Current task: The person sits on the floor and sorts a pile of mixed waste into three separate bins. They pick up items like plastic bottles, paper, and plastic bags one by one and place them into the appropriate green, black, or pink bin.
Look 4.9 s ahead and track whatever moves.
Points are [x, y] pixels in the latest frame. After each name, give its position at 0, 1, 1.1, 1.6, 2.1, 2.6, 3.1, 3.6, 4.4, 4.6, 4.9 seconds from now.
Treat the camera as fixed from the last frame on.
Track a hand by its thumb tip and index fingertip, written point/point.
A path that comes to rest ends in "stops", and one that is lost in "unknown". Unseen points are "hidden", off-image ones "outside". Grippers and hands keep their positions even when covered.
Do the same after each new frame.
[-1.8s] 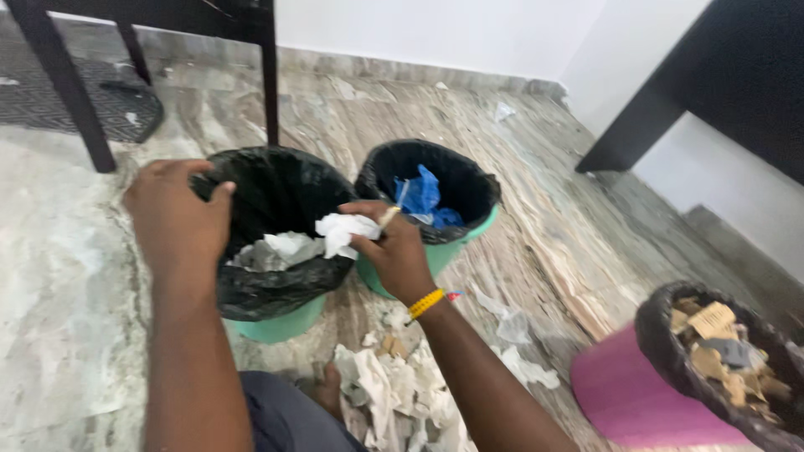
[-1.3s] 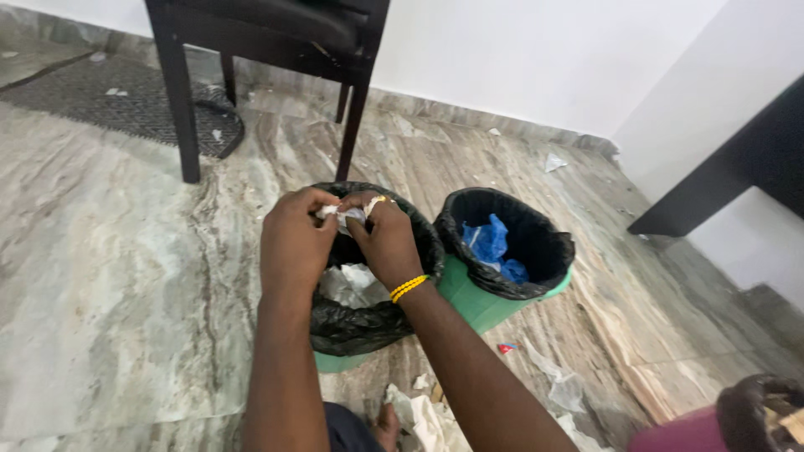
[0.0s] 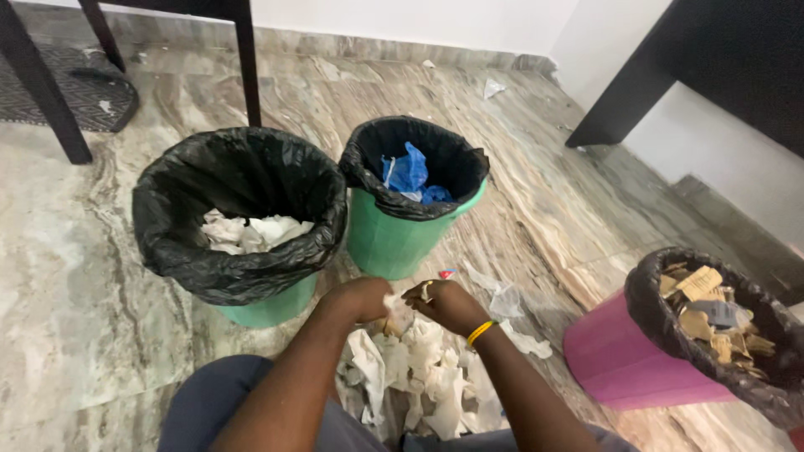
large green bin with black liner: [242, 229] [242, 229] [242, 229] [242, 229] [242, 229] [242, 229] [242, 229] [242, 229] [290, 226] [306, 246] [320, 257]
wad of white tissue paper: hidden [416, 341] [395, 365] [436, 317] [459, 292] [448, 301] [453, 293] [450, 272] [325, 210] [295, 220] [282, 245]
left hand: [388, 313]/[394, 292] [387, 327]/[389, 322] [391, 316]/[389, 317] [398, 331]/[399, 304] [399, 299]/[398, 291] [435, 314]/[429, 289] [429, 290]/[431, 286] [429, 271]/[438, 256] [199, 216]/[188, 167] [222, 218]/[221, 167] [230, 218]/[242, 168]
right hand: [413, 305]/[406, 295] [411, 365]/[411, 343] [406, 390]/[400, 363] [451, 310]/[450, 299] [466, 296]/[470, 281] [448, 305]/[449, 289] [480, 300]/[477, 286] [443, 275]/[448, 252] [334, 220]/[336, 190] [312, 229]/[310, 199] [303, 259]/[298, 251]

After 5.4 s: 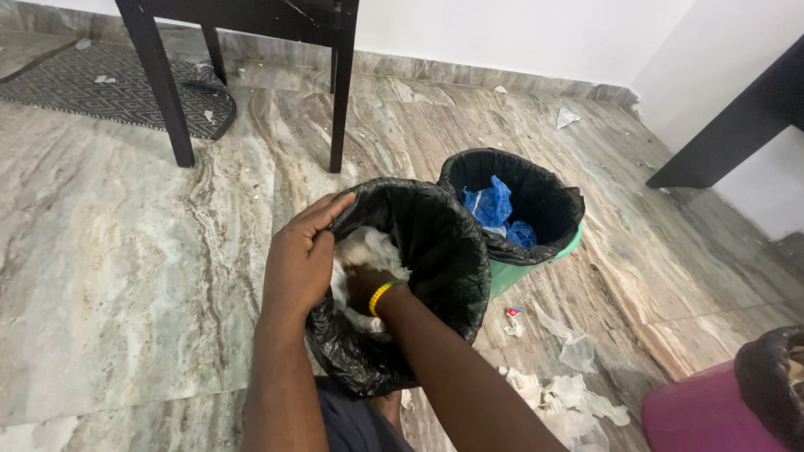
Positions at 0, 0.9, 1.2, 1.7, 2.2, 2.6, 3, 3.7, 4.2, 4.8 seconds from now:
large green bin with black liner: [396, 284] [304, 233] [284, 230] [284, 230] [284, 230] [284, 230] [284, 230] [361, 244] [400, 288] [332, 241]
small white paper scraps: hidden [412, 377] [412, 377] [420, 365] [428, 354] [473, 306] [476, 273] [421, 257] hidden hidden
left hand: [324, 235]/[352, 196] [241, 229]/[214, 194] [426, 235]/[451, 226] [420, 369]/[416, 343] [409, 337]/[407, 328] [453, 306]/[451, 297] [444, 233]/[449, 218] [299, 243]/[306, 205] [324, 246]/[358, 207] [283, 225]/[261, 202]
right hand: [348, 297]/[349, 285] [464, 330]/[456, 327] [468, 341]/[462, 325] [460, 337]/[467, 329] [451, 362]/[442, 348] [495, 312]/[490, 303] [466, 275]/[479, 253] [426, 257]/[418, 246] [378, 289]/[371, 273] [472, 250]/[453, 241]

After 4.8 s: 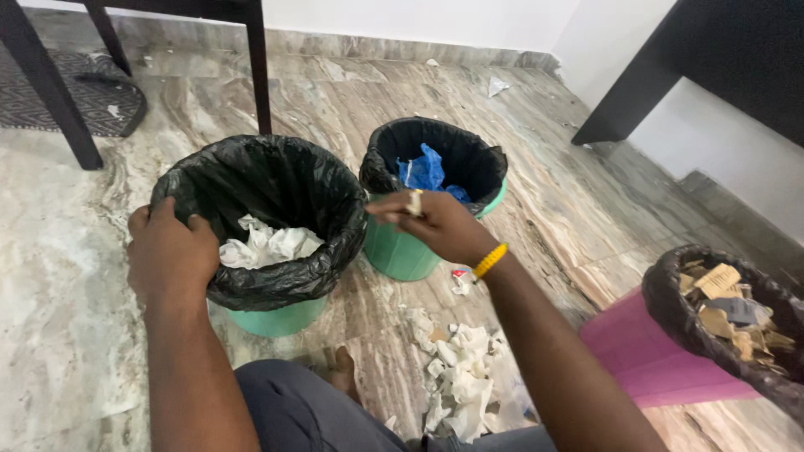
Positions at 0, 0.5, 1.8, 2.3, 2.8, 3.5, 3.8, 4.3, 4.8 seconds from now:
large green bin with black liner: [264, 234] [235, 230] stops
smaller green bin with black liner: [431, 188] [431, 188] [431, 188] [431, 188] [431, 188] [431, 188] [431, 188] [431, 188] [438, 203]
clear plastic scrap: [514, 292] [514, 292] [514, 292] [491, 294] [492, 303] [506, 296] [515, 297] [475, 202] [441, 194]
left hand: [196, 219]/[168, 199] [431, 238]/[446, 236] [410, 324]/[409, 301] [439, 308]/[440, 303] [474, 309]/[472, 282] [490, 310]/[492, 295] [499, 294]/[503, 284] [457, 223]/[450, 208] [418, 279]/[432, 264]
right hand: [392, 218]/[373, 212] [417, 342]/[406, 321] [522, 294]/[537, 278] [490, 303]/[504, 305] [503, 282]/[493, 278] [502, 301]/[503, 297] [512, 309]/[517, 290] [487, 220]/[483, 204] [444, 200]/[445, 201]

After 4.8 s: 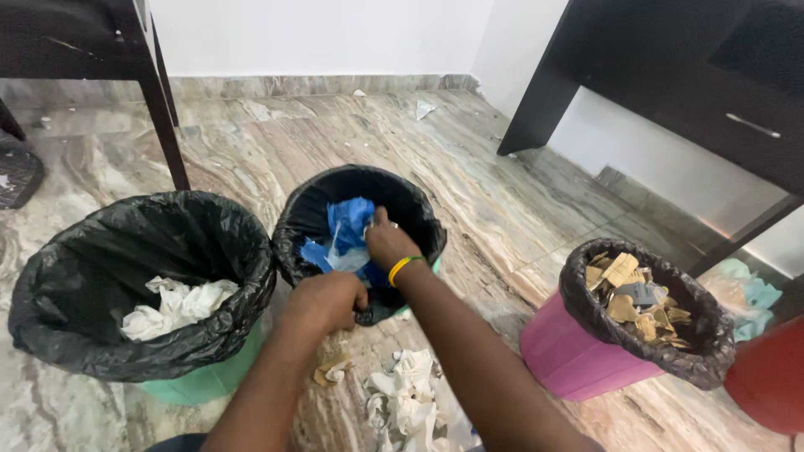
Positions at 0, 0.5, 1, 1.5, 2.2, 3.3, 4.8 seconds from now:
brown cardboard scrap: [330, 369] [330, 369] [330, 369] [330, 369] [330, 369] [330, 369] [353, 363]
tiny white paper scrap: [405, 316] [405, 316] [405, 316] [405, 316] [399, 315] [372, 321] hidden
left hand: [347, 325]/[361, 306] [346, 311]/[360, 297] [355, 276]/[360, 272] [389, 323]/[396, 313] [342, 357]/[335, 347] [374, 333]/[367, 329] [363, 334]/[352, 351]
right hand: [374, 237]/[376, 237] [372, 261]/[372, 262] [353, 227]/[361, 229] [431, 303]/[420, 295] [407, 325]/[400, 312] [389, 335]/[379, 326] [371, 340]/[368, 336]

